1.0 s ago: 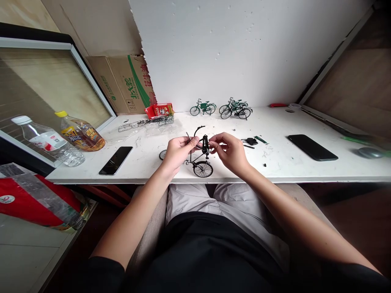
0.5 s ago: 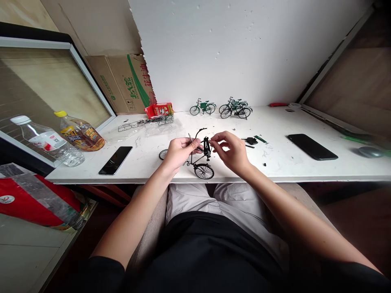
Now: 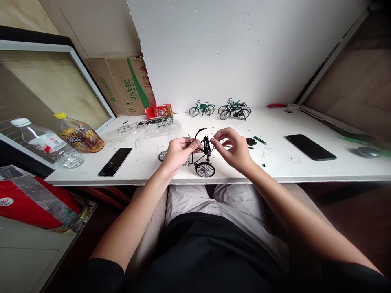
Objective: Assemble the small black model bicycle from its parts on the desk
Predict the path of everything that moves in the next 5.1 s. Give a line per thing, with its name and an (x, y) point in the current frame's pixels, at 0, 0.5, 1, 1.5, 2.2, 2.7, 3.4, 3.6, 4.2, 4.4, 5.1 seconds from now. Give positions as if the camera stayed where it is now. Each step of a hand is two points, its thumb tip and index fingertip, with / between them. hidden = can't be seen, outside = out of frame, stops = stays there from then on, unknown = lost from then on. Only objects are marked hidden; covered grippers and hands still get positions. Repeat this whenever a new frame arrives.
small black model bicycle: (203, 153) (205, 147) (207, 148) (206, 147) (204, 145) (209, 140) (208, 138) (196, 137) (194, 137) (202, 141) (210, 144)
thin black screwdriver: hidden hidden hidden hidden hidden hidden hidden (225, 146) (225, 146) (226, 145) (222, 135)
left hand: (203, 139)/(200, 142) (208, 144)/(203, 141) (206, 151)/(207, 132) (202, 149)/(208, 135) (199, 142)/(197, 136) (209, 144)/(209, 142) (207, 142)/(206, 141) (195, 139)/(193, 138) (195, 140)/(191, 138) (203, 144)/(199, 142) (213, 144)/(210, 142)
right hand: (211, 141)/(216, 140) (213, 142)/(213, 129) (207, 153)/(204, 136) (207, 152)/(205, 145) (204, 150)/(202, 144) (211, 145)/(208, 139) (201, 153)/(200, 139) (208, 158)/(209, 131) (227, 145)/(224, 146) (230, 142)/(226, 145) (225, 135)/(230, 135)

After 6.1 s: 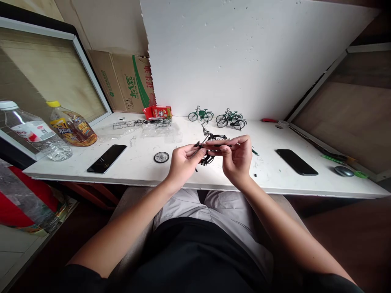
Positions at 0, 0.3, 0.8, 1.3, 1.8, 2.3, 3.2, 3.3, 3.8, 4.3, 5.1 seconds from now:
small black model bicycle: (206, 148) (206, 148) (206, 148) (203, 145) (198, 142) stops
thin black screwdriver: (217, 145) (216, 146) (217, 145) (214, 149) (210, 149) stops
left hand: (208, 148)/(207, 147) (208, 149)/(208, 147) (208, 148)/(207, 147) (206, 149)/(206, 148) (202, 148)/(201, 149) (201, 150)/(202, 148) (198, 148)/(199, 140) (198, 148)/(199, 140) (199, 148)/(200, 140) (198, 149)/(198, 140) (198, 150)/(197, 143)
right hand: (222, 144)/(230, 145) (221, 145)/(229, 146) (223, 144)/(229, 145) (216, 151)/(224, 151) (216, 153)/(207, 146) (209, 153)/(215, 161) (210, 151)/(209, 158) (210, 149)/(208, 160) (210, 151)/(209, 155) (208, 147)/(206, 162) (209, 150)/(205, 152)

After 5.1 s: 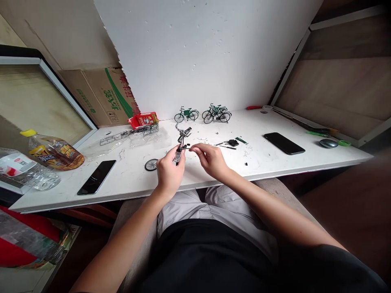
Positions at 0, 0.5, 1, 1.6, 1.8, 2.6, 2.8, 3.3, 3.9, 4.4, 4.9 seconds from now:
right hand: (194, 149)/(192, 152) (195, 153)/(194, 152) (193, 155)/(194, 160) (192, 153)/(192, 156) (192, 155)/(192, 156) (189, 152)/(189, 162) (188, 148)/(189, 160) (192, 154)/(190, 156) (190, 155)/(191, 162) stops

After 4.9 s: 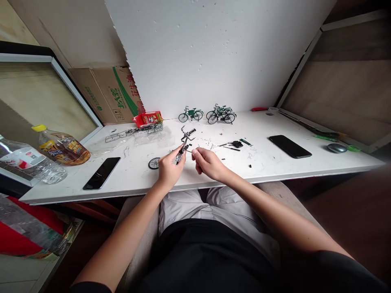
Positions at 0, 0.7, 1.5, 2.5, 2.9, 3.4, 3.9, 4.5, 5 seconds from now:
small black model bicycle: (184, 145) (187, 147) (185, 145) (195, 152) (195, 151) (200, 146) stops
thin black screwdriver: (192, 152) (195, 153) (193, 153) (224, 130) (224, 129) (231, 126) (235, 128) stops
left hand: (185, 153)/(185, 143) (189, 155)/(189, 148) (186, 154)/(186, 144) (183, 148)/(189, 147) (181, 149)/(189, 147) (190, 150)/(190, 146) (191, 148)/(190, 144) (193, 151)/(190, 144) (189, 144)/(189, 142)
right hand: (192, 150)/(194, 161) (194, 157)/(197, 162) (193, 149)/(193, 161) (205, 136)/(219, 140) (206, 137)/(222, 142) (213, 133)/(225, 140) (216, 133)/(226, 139) stops

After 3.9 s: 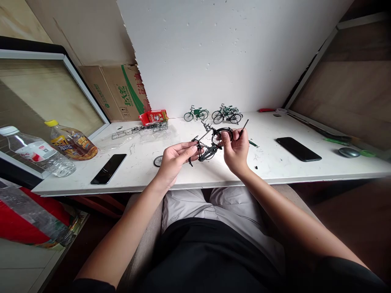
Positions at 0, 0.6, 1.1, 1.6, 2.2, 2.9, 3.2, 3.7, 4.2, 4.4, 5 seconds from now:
small black model bicycle: (208, 145) (208, 145) (209, 144) (209, 144) (206, 144) (202, 147) (203, 147) (202, 154) (198, 174) (189, 174) (185, 161)
thin black screwdriver: (243, 129) (247, 128) (246, 128) (247, 128) (243, 131) (236, 133) (239, 133) (230, 139) (214, 140) (212, 140) (218, 134)
left hand: (199, 147)/(197, 143) (201, 150)/(197, 143) (197, 143)/(196, 142) (197, 150)/(198, 144) (201, 149)/(196, 146) (202, 156)/(201, 150) (199, 154)/(200, 148) (202, 154)/(200, 148) (197, 154)/(195, 140) (200, 160)/(196, 143) (189, 144)/(180, 136)
right hand: (223, 133)/(234, 140) (225, 134)/(235, 138) (224, 133)/(235, 138) (224, 133)/(236, 138) (219, 137)/(232, 141) (210, 145)/(226, 144) (212, 143)/(229, 143) (209, 147)/(216, 144) (197, 164)/(212, 153) (195, 167)/(209, 154) (209, 143)/(209, 150)

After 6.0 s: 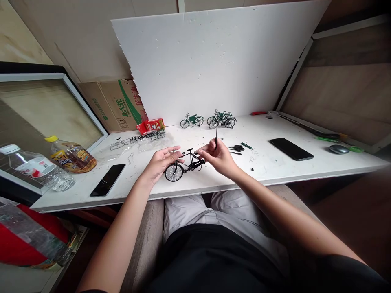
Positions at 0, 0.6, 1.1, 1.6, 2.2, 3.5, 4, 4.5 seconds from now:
small black model bicycle: (185, 164) (182, 163) (184, 164) (188, 163) (197, 173) (178, 174) (184, 167) (189, 170)
thin black screwdriver: (216, 136) (218, 147) (218, 154) stops
left hand: (183, 153)/(181, 147) (182, 154)/(179, 147) (183, 155)/(180, 148) (187, 159)/(183, 147) (198, 174)/(196, 152) (181, 149)/(177, 145) (185, 154)/(181, 141) (192, 160)/(187, 148)
right hand: (200, 151)/(214, 148) (220, 149)/(218, 151) (229, 164)/(224, 163) (219, 159)/(217, 160) (207, 154)/(204, 153) (185, 193)/(184, 195) (196, 162)/(195, 164) (195, 166)/(193, 168)

